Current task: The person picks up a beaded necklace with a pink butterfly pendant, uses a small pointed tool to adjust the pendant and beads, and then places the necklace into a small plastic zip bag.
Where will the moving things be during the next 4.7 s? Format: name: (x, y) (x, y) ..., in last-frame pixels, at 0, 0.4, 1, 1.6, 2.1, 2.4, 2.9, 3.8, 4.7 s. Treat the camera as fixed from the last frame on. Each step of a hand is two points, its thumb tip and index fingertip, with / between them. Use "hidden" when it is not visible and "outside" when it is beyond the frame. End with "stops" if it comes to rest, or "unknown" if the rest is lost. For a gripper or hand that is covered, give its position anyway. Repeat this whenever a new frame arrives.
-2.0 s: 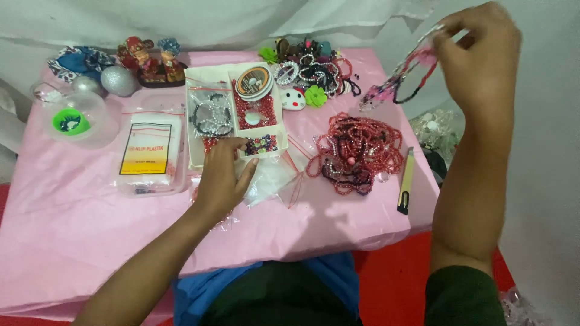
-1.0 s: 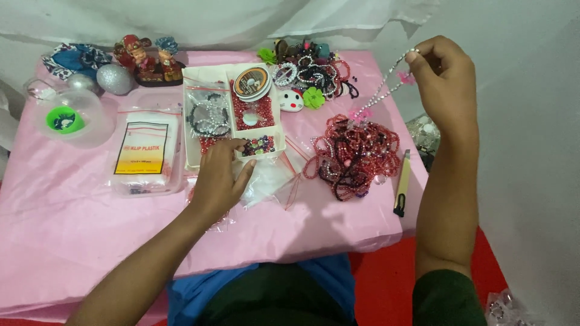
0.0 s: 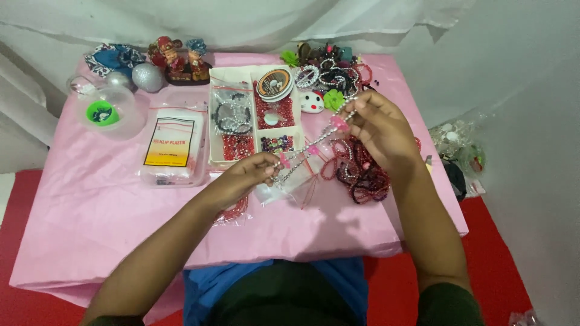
silver beaded necklace with pink pendants: (313, 148) (301, 185) (304, 147) (287, 153) (269, 158) (268, 155) (295, 160) (307, 156) (316, 157)
small clear zip bag: (304, 188) (304, 188) (304, 188) (304, 188) (304, 188) (304, 188) (304, 188) (308, 207) (262, 194)
left hand: (269, 169)/(282, 163) (283, 200)/(299, 175) (258, 150)/(270, 155) (252, 143)/(266, 149) (247, 139)/(264, 138) (241, 136)/(256, 137) (281, 170)/(279, 167) (293, 200)/(295, 197) (263, 171)/(260, 175)
right hand: (359, 104)/(352, 108) (327, 148)/(321, 159) (350, 109)/(334, 100) (327, 126)/(319, 136) (298, 163)/(290, 170) (303, 157)/(294, 163) (330, 132)/(320, 137) (328, 131)/(320, 134) (339, 128)/(332, 132)

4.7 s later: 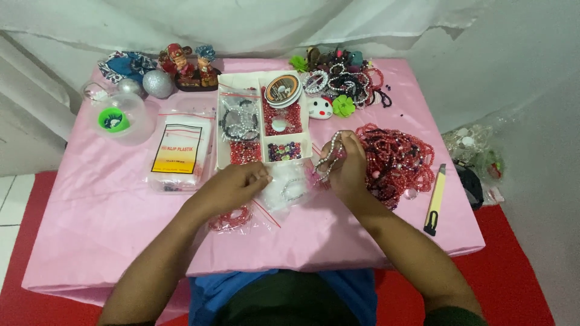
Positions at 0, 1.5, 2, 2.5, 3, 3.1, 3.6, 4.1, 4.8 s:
silver beaded necklace with pink pendants: (322, 165) (313, 171) (334, 173) (315, 207) (297, 236) (298, 232) (293, 249) (292, 251) (307, 245)
yellow utility knife: (436, 199) (436, 199) (436, 199) (436, 199) (433, 187) (433, 188) (435, 191) (398, 219) (360, 233)
left hand: (266, 180)/(263, 184) (278, 195)/(279, 185) (286, 184)/(293, 167) (306, 218)/(318, 196) (300, 220)/(312, 213) (299, 223)/(312, 217) (292, 237)/(310, 230) (292, 237)/(311, 234) (303, 245)/(311, 232)
right hand: (346, 136)/(338, 140) (333, 136)/(327, 143) (340, 150)/(329, 159) (333, 183)/(321, 184) (419, 178)/(426, 177) (420, 193)/(440, 192) (429, 204)/(428, 210) (375, 213)/(371, 212) (325, 234)/(321, 232)

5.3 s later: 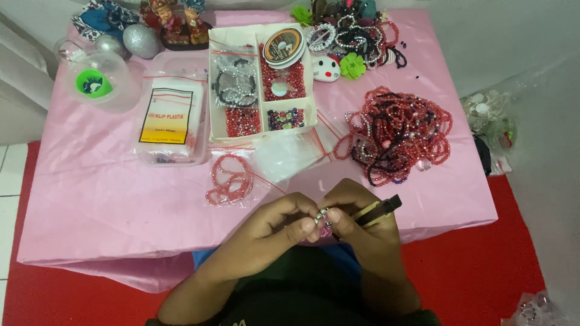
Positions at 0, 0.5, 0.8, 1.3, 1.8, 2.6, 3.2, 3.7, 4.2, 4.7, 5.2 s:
silver beaded necklace with pink pendants: (322, 224) (315, 211) (316, 210) (315, 209) (308, 214) (305, 223) (302, 219) (305, 215) (307, 216) stops
yellow utility knife: (372, 213) (367, 234) (365, 238) (358, 239) (359, 239) (367, 220) (361, 219) (361, 230) (363, 231) (355, 236) (342, 239)
left hand: (309, 226)/(319, 223) (308, 218)/(319, 216) (309, 218)/(316, 213) (309, 217)/(317, 212) (312, 223)/(315, 209) (318, 221)/(316, 212) (309, 219)/(311, 205) (309, 218)/(308, 205) (309, 217)/(308, 207) (303, 215)/(305, 209) (299, 212)/(304, 214)

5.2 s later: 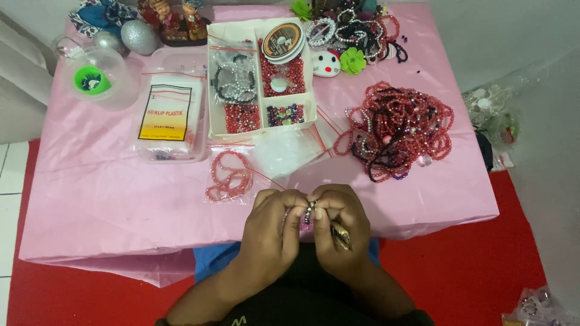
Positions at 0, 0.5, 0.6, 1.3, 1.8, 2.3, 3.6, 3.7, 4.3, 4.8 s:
silver beaded necklace with pink pendants: (307, 216) (306, 210) (303, 209) (303, 211) (302, 214) (307, 210) (306, 207) (307, 207) (300, 206) (289, 201)
yellow utility knife: (341, 235) (352, 223) (348, 225) (337, 231) (351, 232) (352, 244) (345, 220) (343, 221) (338, 210) (365, 161)
left hand: (298, 208)/(303, 210) (298, 203)/(301, 204) (297, 203)/(302, 200) (298, 201)/(302, 195) (300, 211)/(304, 205) (298, 212)/(302, 206) (301, 207)/(303, 202) (300, 207)/(303, 199) (299, 197)/(301, 194) (261, 183)/(265, 165)
right hand: (321, 209)/(318, 207) (321, 206)/(317, 200) (316, 204)/(311, 193) (314, 204)/(311, 195) (318, 213)/(315, 200) (316, 220)/(314, 211) (318, 204)/(316, 203) (318, 204)/(317, 202) (313, 196)/(315, 197) (364, 178)/(376, 168)

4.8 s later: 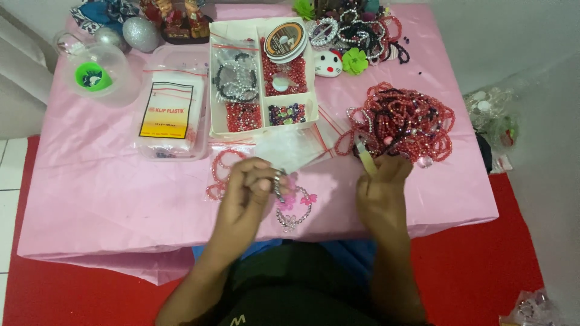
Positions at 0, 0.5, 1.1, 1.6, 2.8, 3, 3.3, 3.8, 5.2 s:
silver beaded necklace with pink pendants: (292, 199) (297, 213) (331, 231) (370, 208) (359, 86) (354, 117) (380, 133) (378, 98) hidden
yellow utility knife: (367, 161) (378, 190) stops
small clear zip bag: (263, 183) (263, 183) (263, 183) (268, 187) (303, 85) (293, 82) (309, 88) (303, 95) (303, 115)
left hand: (264, 182)/(268, 164) (291, 212)/(296, 191) (294, 237)/(306, 225) (265, 193)/(280, 177) (306, 89)/(315, 48) (298, 96)/(305, 31) (307, 98)/(303, 94) (307, 101)/(284, 93) (313, 153)/(342, 72)
right hand: (366, 178)/(378, 168) (312, 193)/(314, 169) (361, 234)/(351, 229) (386, 216)/(385, 194) (322, 86)/(314, 83) (335, 72)/(328, 77) (336, 82)/(334, 83) (333, 98)/(329, 56) (326, 127)/(316, 127)

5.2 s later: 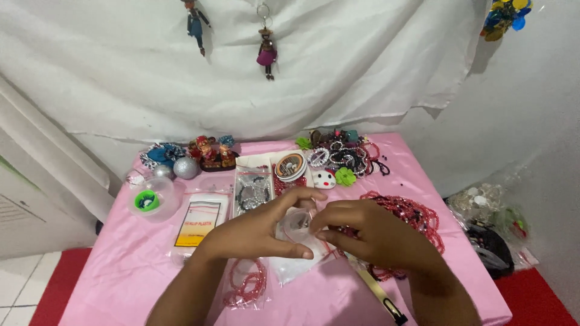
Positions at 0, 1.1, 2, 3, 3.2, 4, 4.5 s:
silver beaded necklace with pink pendants: hidden (356, 260) (360, 217) (365, 213) (361, 215) (366, 212) (379, 204)
small clear zip bag: (299, 231) (308, 235) (334, 248) (335, 263) (335, 264) (344, 242) (343, 243)
left hand: (310, 256)/(325, 199) (309, 245)/(302, 223) (334, 261)/(344, 236) (346, 268)/(367, 248) (346, 267)/(361, 258) (343, 242)/(359, 227) (342, 243)/(355, 227)
right hand: (318, 236)/(312, 236) (326, 239)/(324, 244) (376, 183)/(374, 177) (386, 177)/(384, 172) (371, 185)/(368, 183) (390, 173)/(388, 169) (408, 156)/(405, 152)

